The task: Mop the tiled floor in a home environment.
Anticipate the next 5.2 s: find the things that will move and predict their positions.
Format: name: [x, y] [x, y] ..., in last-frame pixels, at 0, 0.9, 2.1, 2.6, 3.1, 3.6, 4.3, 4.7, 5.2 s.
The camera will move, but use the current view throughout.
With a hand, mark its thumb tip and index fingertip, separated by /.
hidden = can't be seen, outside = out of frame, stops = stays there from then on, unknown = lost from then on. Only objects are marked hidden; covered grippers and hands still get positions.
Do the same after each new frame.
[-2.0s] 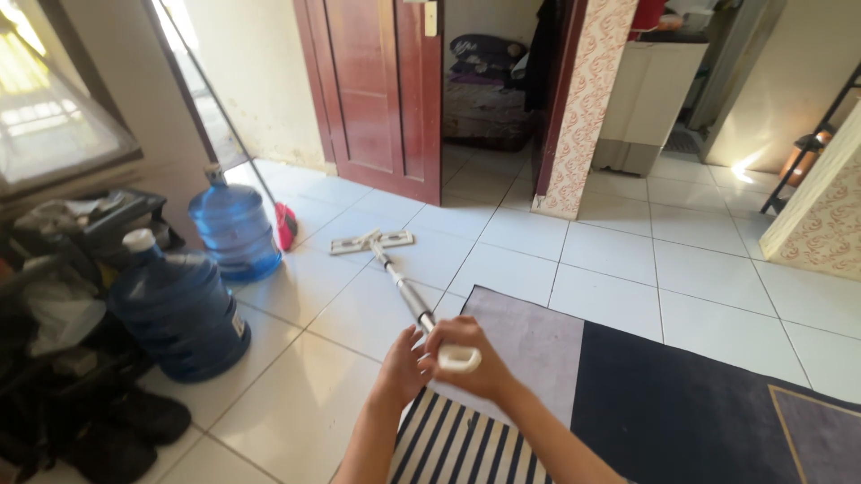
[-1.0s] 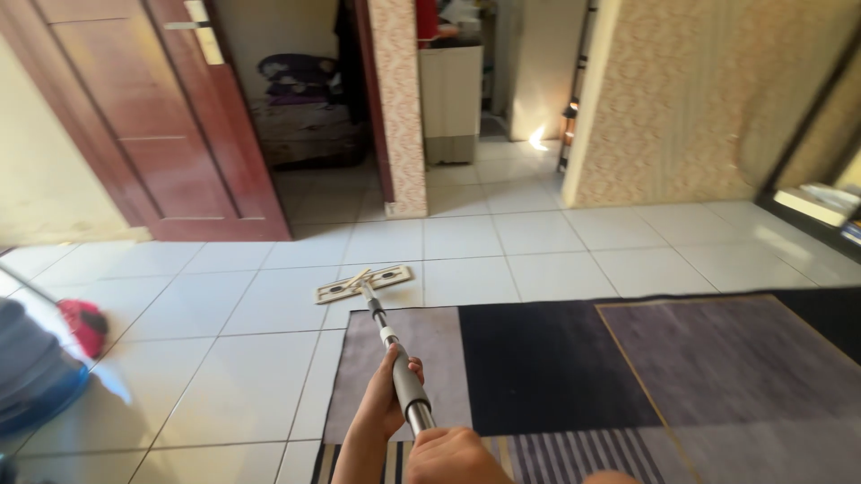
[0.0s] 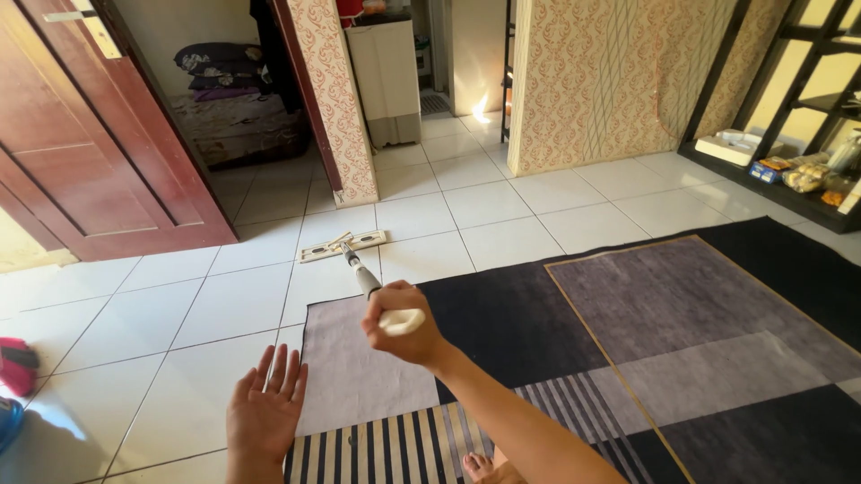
flat mop with grey and white handle: [363, 276] [344, 255] [320, 271] [316, 289] [325, 246] [299, 267] [229, 374] [147, 464] [164, 444]
left hand: [255, 372]/[273, 348] [283, 338]/[290, 333] [326, 344]/[339, 327] [296, 347]/[320, 337] [271, 352]/[295, 339] [272, 357]/[293, 347] [268, 365]/[270, 379] [213, 432]/[218, 450] [213, 421]/[243, 410]
right hand: [360, 322]/[372, 322] [347, 304]/[359, 303] [303, 343]/[316, 336] [298, 362]/[313, 358] [333, 288]/[345, 287] [284, 334]/[299, 329] outside outside outside

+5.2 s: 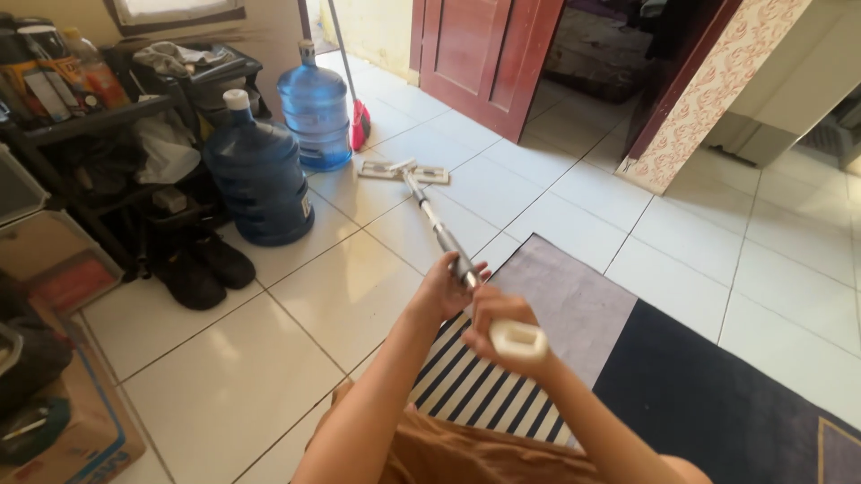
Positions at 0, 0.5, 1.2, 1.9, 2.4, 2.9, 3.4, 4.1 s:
flat mop with grey and white handle: [443, 237] [463, 233] [480, 221] [452, 237] [444, 253] [438, 221] [447, 216] [476, 218]
left hand: [455, 250]/[471, 260] [467, 248]/[477, 248] [461, 226]/[476, 232] [443, 231]/[454, 238] [441, 239]/[447, 248] [439, 221]/[451, 229] [441, 215]/[458, 223] [462, 230]/[487, 245]
right hand: [468, 334]/[491, 341] [562, 322]/[569, 331] [603, 325]/[613, 340] [514, 331]/[541, 338] [503, 369]/[535, 373] [482, 288]/[496, 276] [487, 288]/[493, 265] [501, 291]/[517, 271]

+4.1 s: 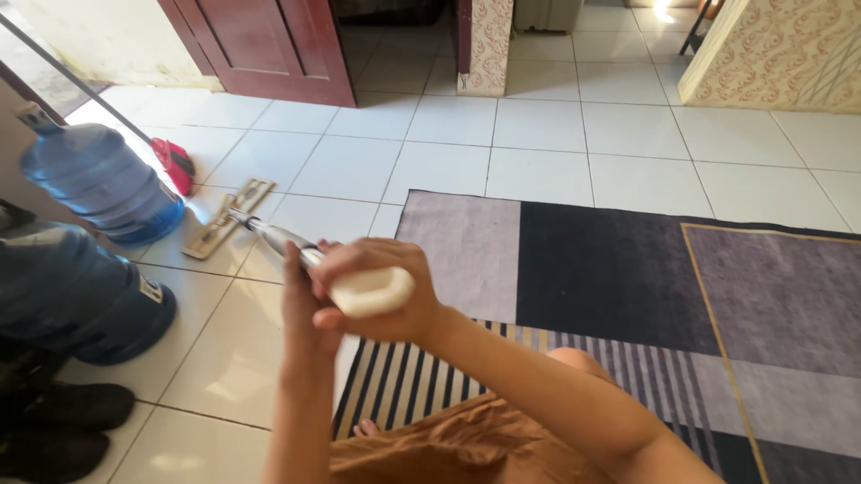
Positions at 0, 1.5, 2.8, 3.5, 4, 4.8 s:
flat mop with grey and white handle: [276, 238] [261, 234] [265, 177] [274, 182] [288, 172] [320, 281]
left hand: [287, 246]/[325, 245] [292, 253]/[327, 247] [273, 242]/[284, 238] [310, 236]/[320, 242] [327, 226]/[342, 217] [321, 277]/[347, 274]
right hand: [316, 323]/[328, 288] [293, 327]/[306, 325] [330, 217]/[327, 225] [342, 239]/[337, 234] [388, 201]/[403, 189] [384, 463]/[420, 440]

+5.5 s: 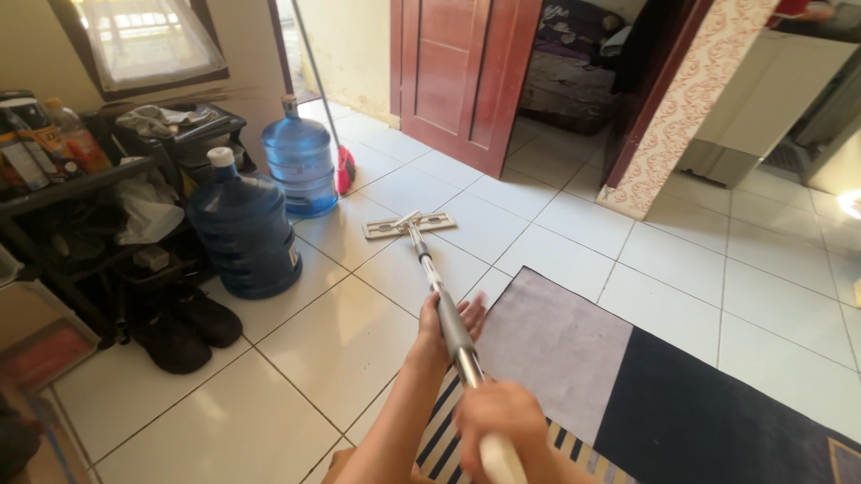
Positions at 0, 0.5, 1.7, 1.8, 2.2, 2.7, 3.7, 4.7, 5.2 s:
flat mop with grey and white handle: [443, 296] [433, 256] [422, 245] [423, 248] [449, 277] [456, 240] [443, 273] [524, 285] [557, 250]
left hand: [440, 297]/[470, 306] [447, 276]/[464, 283] [445, 274]/[466, 284] [440, 274]/[462, 286] [437, 273]/[454, 283] [449, 271]/[470, 275] [467, 293]/[474, 296] [524, 298]/[522, 308] [503, 284]/[529, 289]
right hand: [459, 425]/[485, 439] [463, 325]/[470, 336] [446, 306]/[457, 315] [451, 309]/[463, 320] [527, 378]/[546, 402] [492, 276]/[498, 294] [491, 338]/[489, 346] [507, 399]/[532, 416] [542, 300]/[540, 294]

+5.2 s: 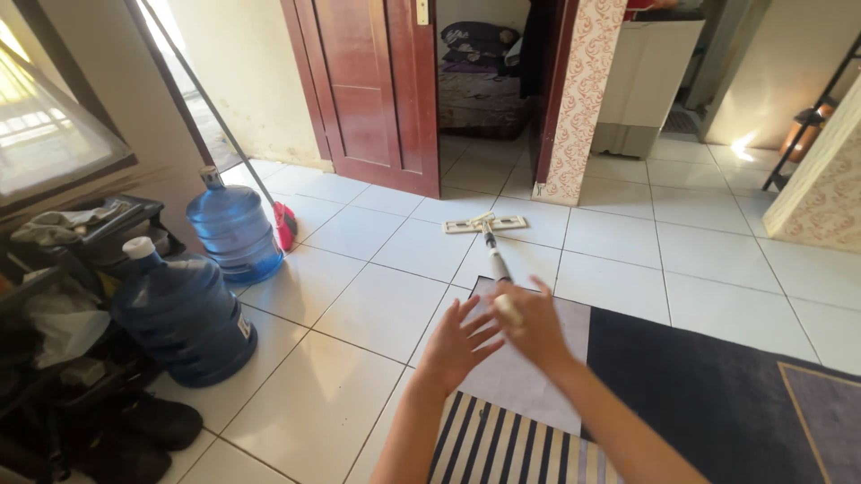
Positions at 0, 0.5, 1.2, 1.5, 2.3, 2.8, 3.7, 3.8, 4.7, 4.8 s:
flat mop with grey and white handle: [495, 258] [517, 280] [520, 252] [507, 280] [491, 303] [510, 255] [553, 248] [560, 252] [599, 268] [570, 255]
left hand: [456, 302]/[483, 300] [429, 320]/[445, 311] [436, 320]/[452, 315] [438, 318]/[454, 313] [468, 315]/[490, 326] [442, 326]/[461, 326] [438, 322]/[455, 320] [436, 322]/[454, 321] [468, 320]/[482, 322] [467, 321]/[480, 323]
right hand: [494, 309]/[491, 305] [502, 348]/[519, 360] [499, 303]/[509, 312] [457, 387]/[477, 384] [413, 438]/[422, 449] [461, 307]/[469, 299] [547, 297]/[555, 293] [556, 305]/[565, 298] [657, 327]/[673, 359] [575, 306]/[592, 319]

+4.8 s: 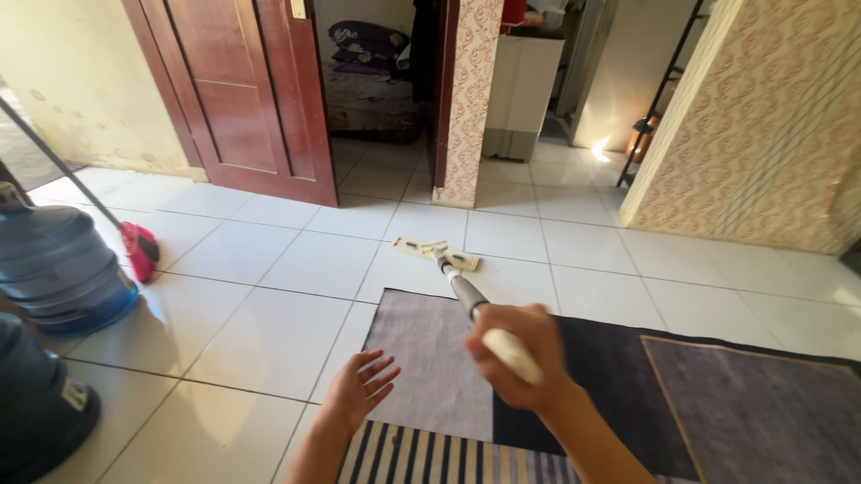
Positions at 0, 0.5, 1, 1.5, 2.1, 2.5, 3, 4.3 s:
flat mop with grey and white handle: [463, 289] [445, 260] [489, 255] [551, 346] [452, 260] [449, 247] [494, 250] [456, 247]
left hand: [364, 356]/[379, 354] [336, 358]/[352, 353] [363, 357]/[377, 351] [406, 376]/[422, 370] [344, 359]/[359, 353] [338, 349]/[352, 343] [358, 356]/[374, 349] [349, 354]/[362, 351]
right hand: [472, 347]/[490, 358] [442, 326]/[449, 322] [528, 267]/[530, 277] [752, 419]/[709, 427] [456, 301]/[465, 303] [451, 290]/[462, 292] [547, 254]/[545, 262] [450, 287]/[459, 289]

